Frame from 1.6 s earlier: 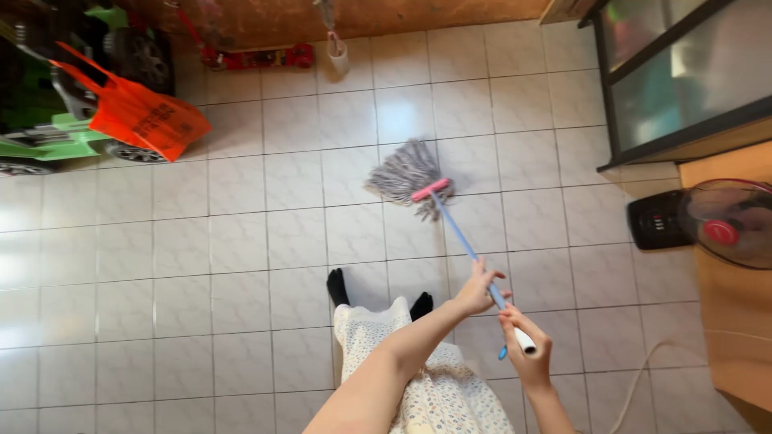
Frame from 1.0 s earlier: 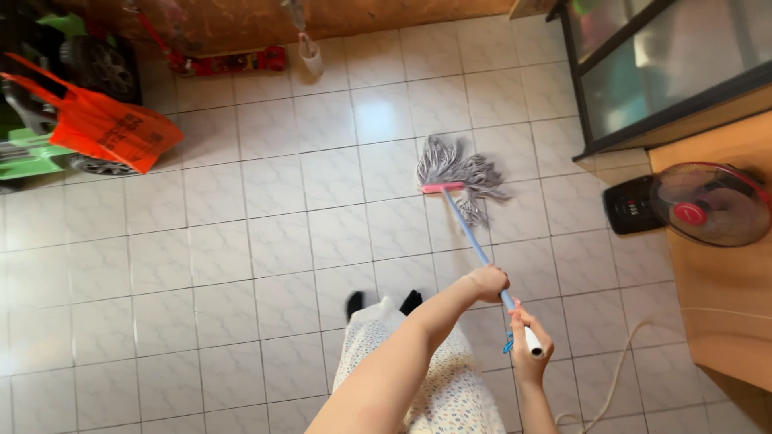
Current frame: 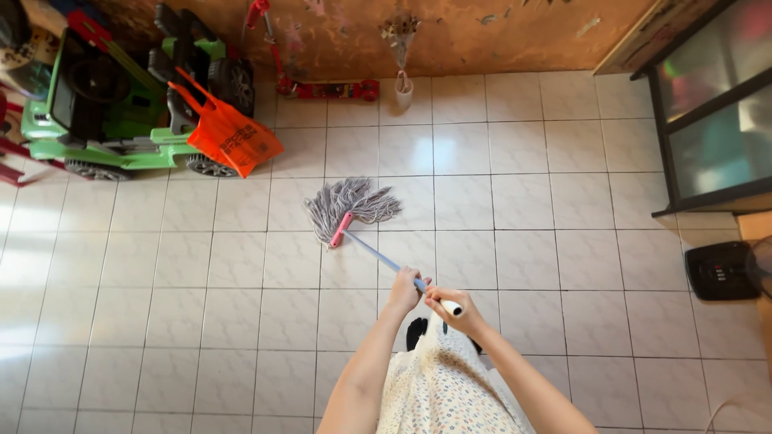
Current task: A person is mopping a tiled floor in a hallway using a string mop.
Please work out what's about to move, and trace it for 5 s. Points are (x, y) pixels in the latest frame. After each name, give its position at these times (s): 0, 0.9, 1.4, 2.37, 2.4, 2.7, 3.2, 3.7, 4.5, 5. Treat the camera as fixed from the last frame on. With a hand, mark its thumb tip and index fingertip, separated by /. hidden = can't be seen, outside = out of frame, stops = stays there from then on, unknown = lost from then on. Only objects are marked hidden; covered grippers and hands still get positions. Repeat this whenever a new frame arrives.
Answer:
string mop with blue handle and pink clamp: (343, 230) (478, 223) (610, 229) (422, 235) (415, 237) (362, 254) (415, 252) (600, 247) (545, 235) (390, 228)
left hand: (431, 279)/(419, 281) (560, 295)/(556, 286) (644, 336)/(646, 333) (507, 289)/(497, 288) (500, 287)/(489, 288) (447, 283)/(436, 282) (492, 291)/(485, 279) (638, 328)/(634, 312) (596, 311)/(595, 306) (456, 273)/(454, 271)
right hand: (424, 299)/(431, 307) (584, 313)/(585, 317) (692, 353)/(686, 353) (516, 310)/(518, 312) (505, 311)/(508, 314) (449, 311)/(454, 313) (510, 308)/(511, 309) (664, 338)/(662, 344) (627, 327)/(629, 338) (459, 299)/(462, 300)

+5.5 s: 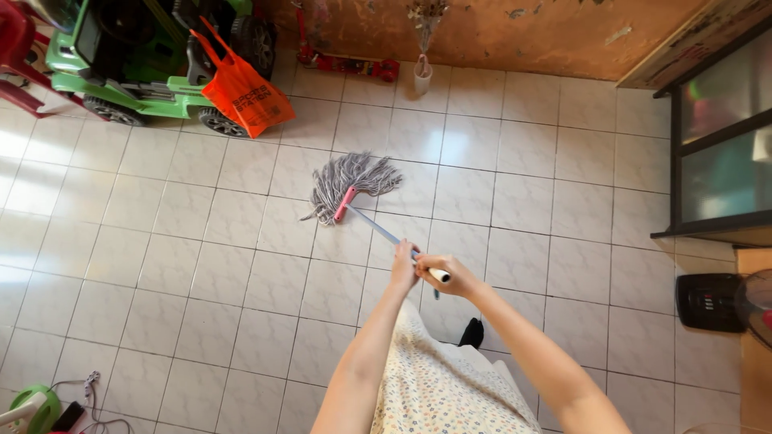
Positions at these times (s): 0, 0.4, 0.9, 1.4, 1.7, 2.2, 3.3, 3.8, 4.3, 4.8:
string mop with blue handle and pink clamp: (345, 205) (450, 215) (589, 241) (519, 226) (431, 215) (342, 220) (612, 263) (498, 211) (359, 163) (435, 145)
left hand: (423, 259)/(418, 252) (532, 292)/(522, 277) (630, 335)/(628, 331) (594, 316)/(592, 310) (516, 279)/(512, 275) (430, 267)/(418, 266) (633, 341)/(632, 344) (556, 281)/(549, 276) (426, 213)/(418, 216) (499, 215)/(493, 208)
right hand: (416, 273)/(421, 276) (533, 297)/(532, 299) (655, 342)/(649, 343) (618, 323)/(615, 329) (525, 288)/(526, 292) (421, 292)/(424, 294) (665, 352)/(661, 357) (571, 295)/(571, 301) (425, 221)/(428, 221) (489, 212)/(488, 211)

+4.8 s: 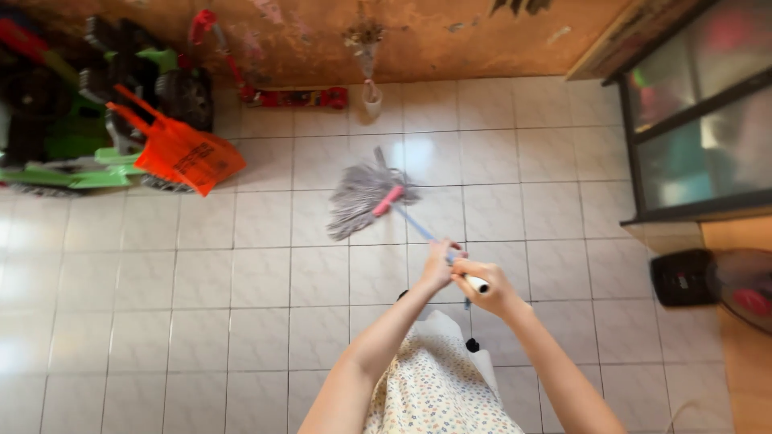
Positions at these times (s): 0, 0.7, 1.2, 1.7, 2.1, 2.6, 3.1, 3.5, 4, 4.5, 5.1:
string mop with blue handle and pink clamp: (390, 201) (504, 215) (375, 212) (284, 233) (326, 250) (466, 267) (562, 302) (541, 299) (401, 277) (299, 292) (338, 292)
left hand: (467, 256)/(460, 249) (544, 305)/(523, 303) (459, 271)/(458, 267) (384, 280)/(382, 270) (433, 291)/(417, 273) (561, 345)/(549, 314) (633, 415)/(619, 395) (631, 401)/(597, 389) (489, 324)/(478, 325) (411, 321)/(398, 325) (430, 313)/(417, 320)
right hand: (454, 277)/(452, 277) (524, 310)/(519, 307) (456, 279)/(457, 284) (376, 300)/(382, 299) (430, 334)/(438, 333) (585, 391)/(588, 386) outside outside (501, 362)/(499, 360) (416, 364)/(415, 362) (432, 361)/(439, 368)

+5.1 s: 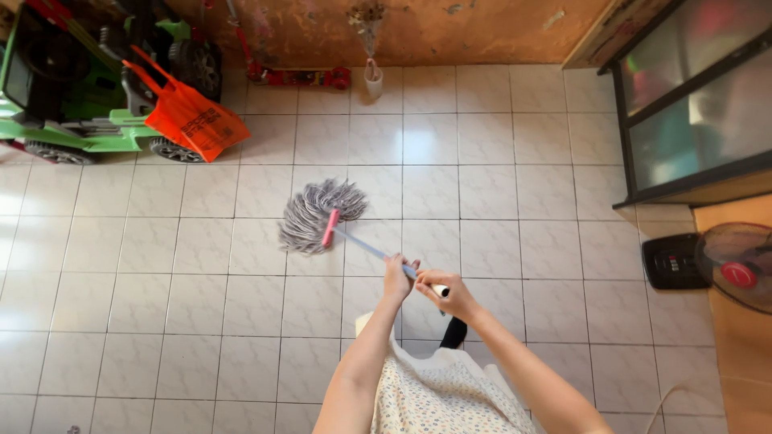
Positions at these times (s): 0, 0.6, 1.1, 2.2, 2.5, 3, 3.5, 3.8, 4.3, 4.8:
string mop with blue handle and pink clamp: (332, 228) (514, 206) (559, 227) (326, 212) (281, 221) (379, 221) (540, 234) (530, 234) (422, 227) (331, 221)
left hand: (420, 261)/(407, 267) (573, 281)/(555, 279) (613, 321)/(589, 316) (399, 243)/(398, 252) (374, 255)/(366, 261) (466, 256)/(452, 258) (594, 304)/(569, 299) (593, 315)/(567, 313) (482, 285)/(480, 280) (401, 261)/(395, 270)
right hand: (416, 285)/(422, 293) (587, 294)/(583, 297) (629, 332)/(624, 332) (389, 269)/(391, 272) (362, 282)/(366, 285) (461, 279)/(461, 283) (590, 312)/(588, 316) (601, 326)/(598, 332) (490, 294)/(487, 299) (388, 291)/(390, 296)

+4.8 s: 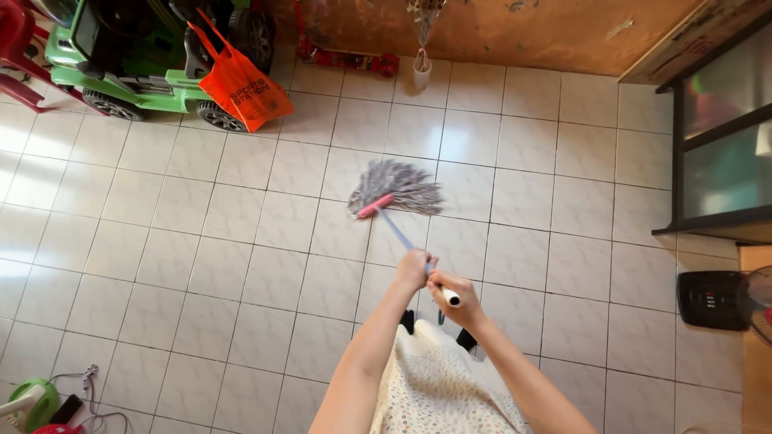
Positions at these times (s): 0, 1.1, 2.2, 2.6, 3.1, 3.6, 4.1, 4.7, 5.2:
string mop with blue handle and pink clamp: (376, 206) (527, 205) (444, 169) (328, 167) (374, 170) (507, 186) (580, 215) (456, 165) (351, 162)
left hand: (438, 256)/(429, 265) (562, 289)/(559, 285) (491, 243)/(491, 241) (402, 229)/(398, 228) (450, 229)/(444, 228) (557, 271)/(550, 264) (588, 315)/(592, 309) (506, 249)/(502, 243) (419, 232)/(412, 225)
right hand: (429, 284)/(430, 289) (577, 311)/(572, 318) (496, 251)/(496, 255) (398, 240)/(401, 240) (446, 243)/(451, 248) (560, 282)/(558, 290) (615, 316)/(610, 323) (515, 252)/(515, 258) (419, 230)/(425, 236)

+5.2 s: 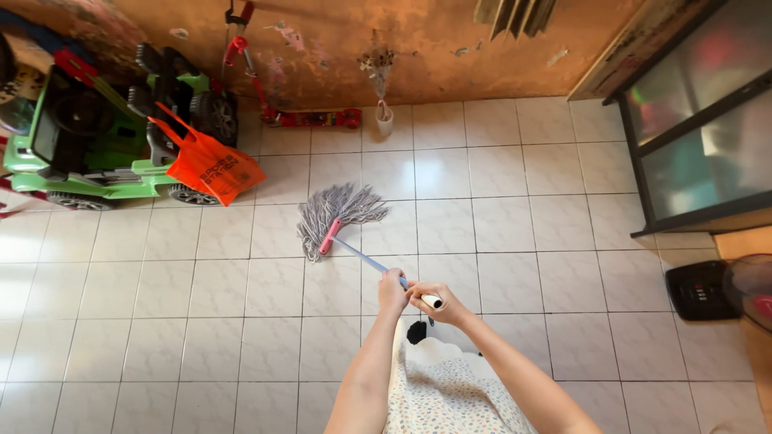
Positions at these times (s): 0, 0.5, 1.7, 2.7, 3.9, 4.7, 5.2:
string mop with blue handle and pink clamp: (330, 236) (381, 238) (579, 257) (360, 241) (539, 253) (517, 251) (382, 253)
left hand: (410, 288)/(402, 283) (464, 284)/(451, 284) (614, 346)/(614, 338) (435, 271)/(429, 277) (611, 325)/(594, 323) (603, 322)/(580, 320) (459, 288)/(452, 296)
right hand: (409, 300)/(417, 305) (463, 315)/(469, 321) (645, 361)/(636, 360) (434, 299)/(438, 303) (626, 351)/(623, 339) (619, 347)/(614, 329) (468, 318)/(458, 302)

